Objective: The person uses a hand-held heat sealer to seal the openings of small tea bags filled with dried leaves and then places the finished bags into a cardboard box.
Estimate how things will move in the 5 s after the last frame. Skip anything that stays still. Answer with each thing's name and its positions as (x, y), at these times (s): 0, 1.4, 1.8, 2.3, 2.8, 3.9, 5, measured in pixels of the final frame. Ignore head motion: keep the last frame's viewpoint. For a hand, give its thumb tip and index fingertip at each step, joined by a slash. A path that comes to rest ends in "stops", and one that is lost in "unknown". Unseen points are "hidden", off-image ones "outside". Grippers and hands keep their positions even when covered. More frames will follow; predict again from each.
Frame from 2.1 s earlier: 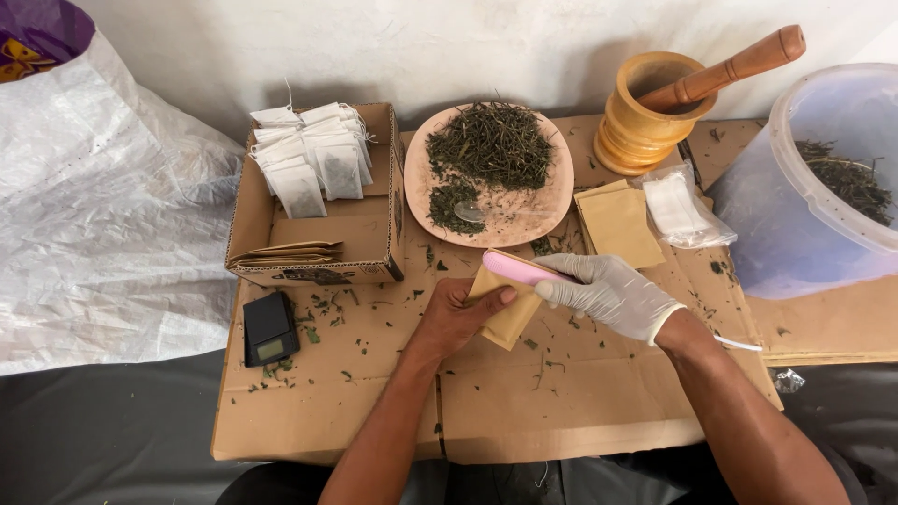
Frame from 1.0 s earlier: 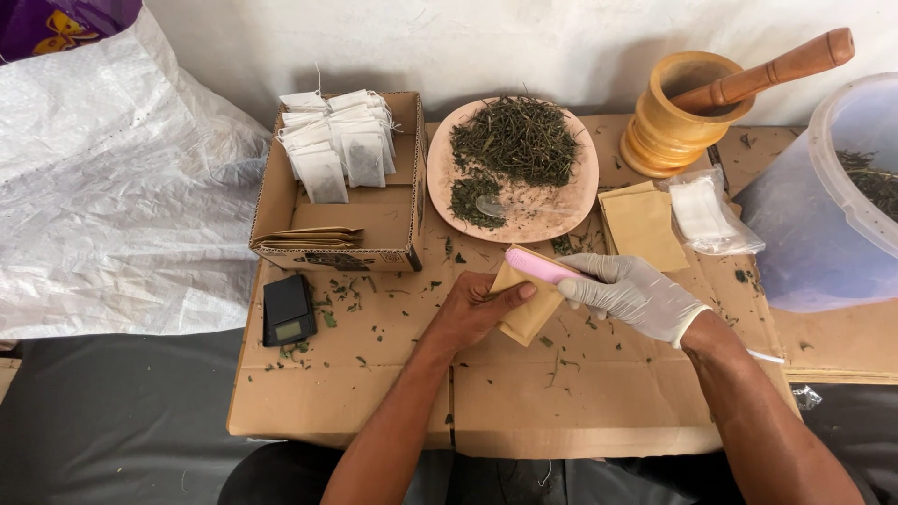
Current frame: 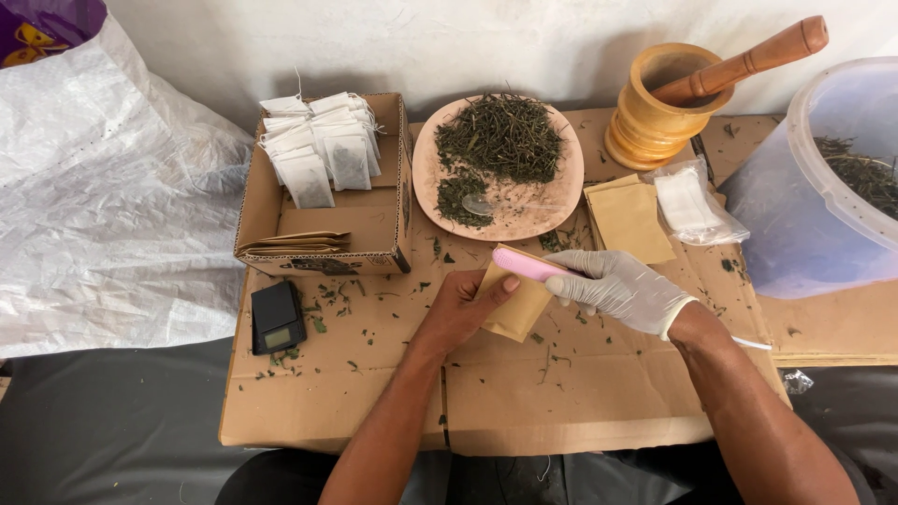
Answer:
left hand: (521, 278)/(513, 307) (532, 298)/(525, 298) (527, 299)/(523, 298) (525, 296)/(523, 295) (528, 297)/(523, 300) (520, 287)/(510, 304) (511, 280)/(501, 304)

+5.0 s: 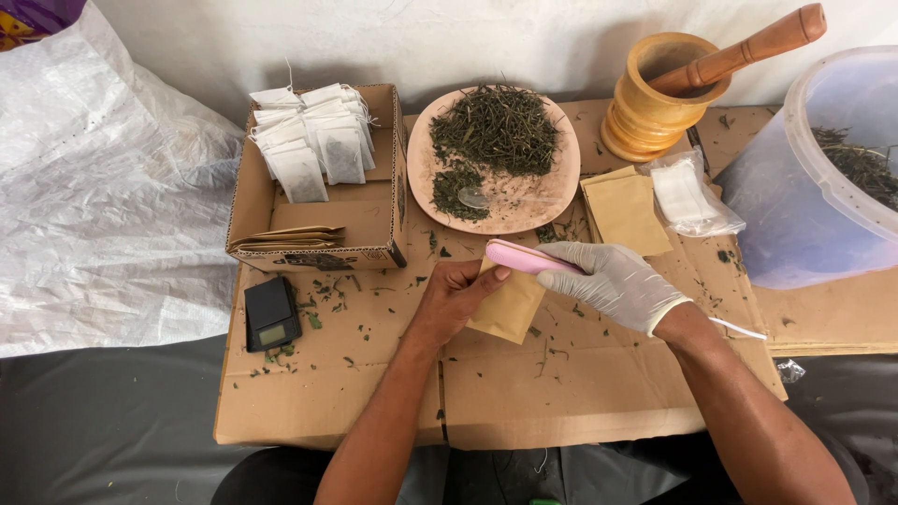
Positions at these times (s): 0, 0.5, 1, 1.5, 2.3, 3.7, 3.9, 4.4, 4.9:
pink hand-held heat sealer: (543, 264) (542, 266) (547, 269) (555, 278) (618, 300) (565, 354) stops
brown paper pouch: (507, 299) (509, 297) (515, 296) (516, 296) (484, 259) (503, 260) (501, 268) (474, 268) (301, 176)
left hand: (508, 273)/(499, 297) (521, 277)/(519, 286) (505, 268)/(516, 288) (498, 268)/(508, 292) (461, 241)/(487, 262) (464, 245)/(445, 191) (497, 269)/(503, 250) (449, 252)/(459, 251) (264, 164)/(266, 156)
right hand: (525, 280)/(530, 251) (531, 276)/(539, 247) (542, 278)/(548, 244) (540, 281)/(546, 246) (602, 311)/(603, 268) (545, 251)/(546, 244) (517, 263)/(524, 263) (488, 251)/(492, 251) (531, 295)/(523, 285)

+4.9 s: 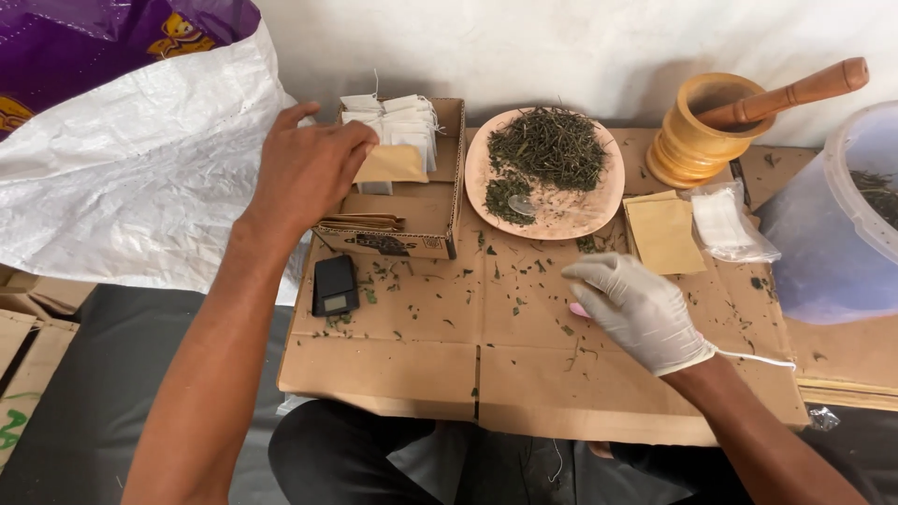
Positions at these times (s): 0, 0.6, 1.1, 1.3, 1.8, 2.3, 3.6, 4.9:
pink hand-held heat sealer: (589, 309) (589, 309) (664, 311) (706, 316) (695, 322) (707, 325) stops
brown paper pouch: (389, 164) (381, 203) stops
white filled tea bag: (408, 140) (408, 140) (408, 140) (408, 140) (408, 140) (408, 140) (408, 140) (405, 163)
left hand: (363, 150)/(366, 144) (359, 191)/(361, 191) (353, 204)/(355, 202) (367, 205)/(358, 203) (374, 195)/(381, 190) (356, 156)/(362, 149) (411, 143)/(404, 142) (416, 169)/(400, 168)
right hand: (574, 286)/(568, 276) (667, 290)/(669, 269) (634, 329)/(639, 295) (683, 334)/(688, 300) (685, 343)/(692, 301) (579, 327)/(569, 302) (530, 308)/(525, 291) (529, 306)/(526, 292)

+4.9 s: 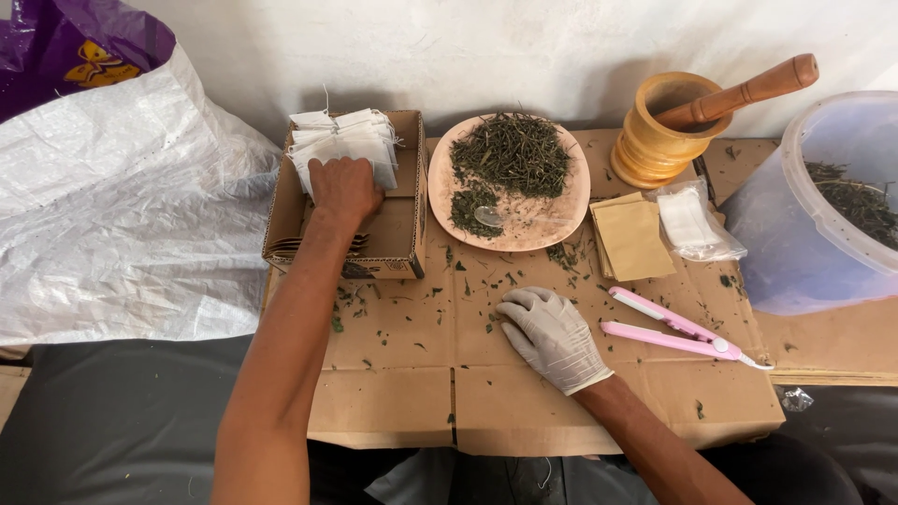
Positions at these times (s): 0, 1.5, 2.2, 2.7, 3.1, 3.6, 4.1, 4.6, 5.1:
pink hand-held heat sealer: (671, 330) (671, 330) (671, 330) (671, 330) (671, 330) (665, 328) (660, 333) (680, 284) (575, 283)
white filled tea bag: (365, 182) (546, 316) (562, 332) (557, 320) (540, 326) (521, 315) (528, 315) (525, 305) (540, 314)
left hand: (378, 186)/(363, 186) (452, 287)/(478, 288) (488, 292)/(492, 298) (541, 345)/(549, 314) (535, 318)/(529, 282) (515, 309)/(508, 260) (525, 320)/(513, 266) (518, 311)/(505, 260) (545, 326)/(523, 265)
right hand: (503, 326)/(500, 311) (544, 287)/(546, 279) (559, 296)/(558, 288) (567, 293)/(559, 250) (550, 301)/(548, 254) (660, 341)/(677, 305) (657, 353)/(662, 328) (643, 314)/(650, 271) (549, 311)/(561, 295)

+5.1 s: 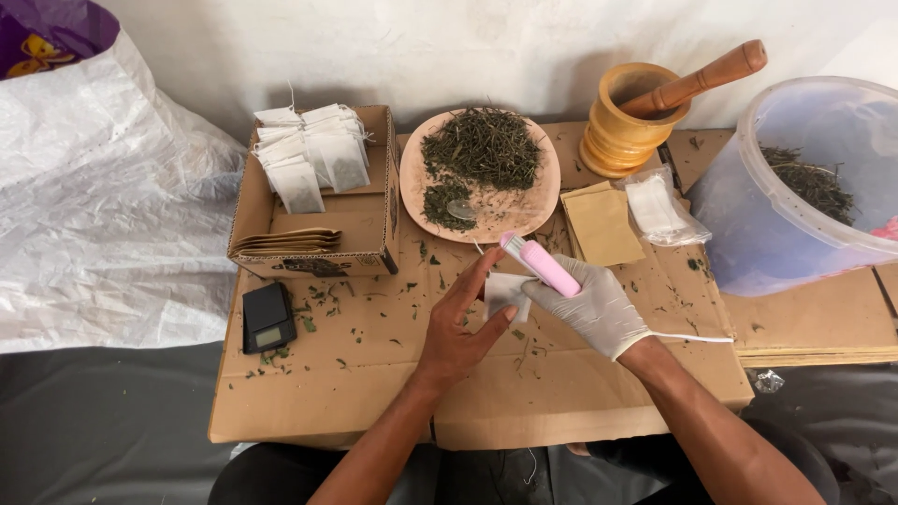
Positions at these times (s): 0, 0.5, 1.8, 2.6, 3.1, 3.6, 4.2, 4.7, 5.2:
pink hand-held heat sealer: (544, 268) (536, 268) (578, 287) (545, 298) (542, 298) (541, 297) (533, 296) (525, 290) (521, 285)
left hand: (514, 309)/(489, 249) (506, 303)/(486, 249) (497, 296)/(480, 249) (517, 314)/(496, 261) (516, 314)/(493, 258) (514, 313)/(487, 257) (509, 314)/(466, 244) (501, 308)/(490, 264) (491, 299)/(482, 256)
right hand: (521, 298)/(532, 281) (516, 290)/(521, 271) (561, 319)/(563, 266) (536, 326)/(532, 281) (536, 323)/(533, 282) (531, 319)/(532, 282) (530, 317)/(527, 279) (531, 310)/(521, 273) (520, 306)/(514, 271)

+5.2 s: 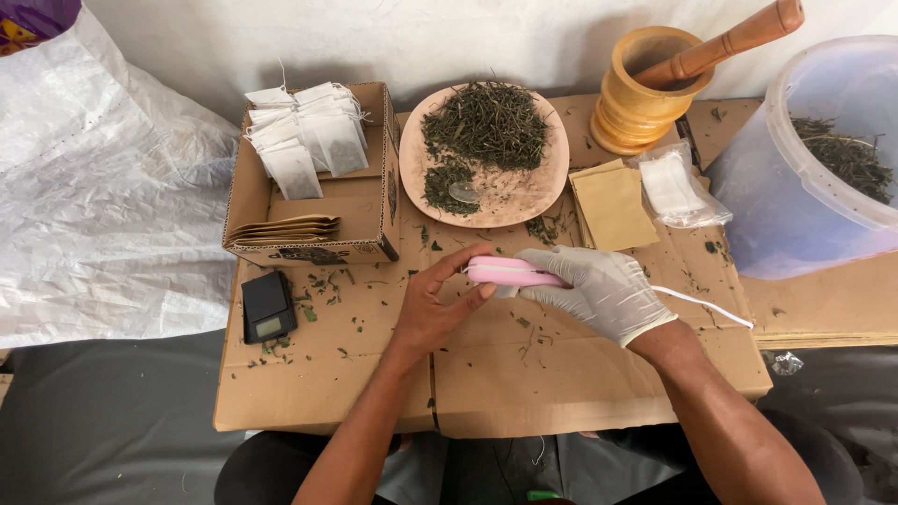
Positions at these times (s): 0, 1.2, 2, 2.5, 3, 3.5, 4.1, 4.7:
pink hand-held heat sealer: (526, 274) (531, 264) (532, 264) (534, 256) (542, 247) stops
white filled tea bag: (501, 288) (498, 279) (500, 279) (502, 271) (510, 261) stops
left hand: (495, 289)/(485, 243) (505, 291)/(503, 265) (497, 285)/(499, 266) (506, 280)/(511, 257) (508, 271)/(516, 251) (511, 271)/(517, 254) (515, 278)/(521, 261) (514, 277)/(520, 263)
right hand: (526, 294)/(520, 257) (524, 287)/(527, 255) (524, 286)/(526, 254) (527, 276)/(529, 243) (533, 264)/(539, 237) (531, 264)/(536, 240) (536, 262)/(539, 241) (539, 265)/(537, 247)

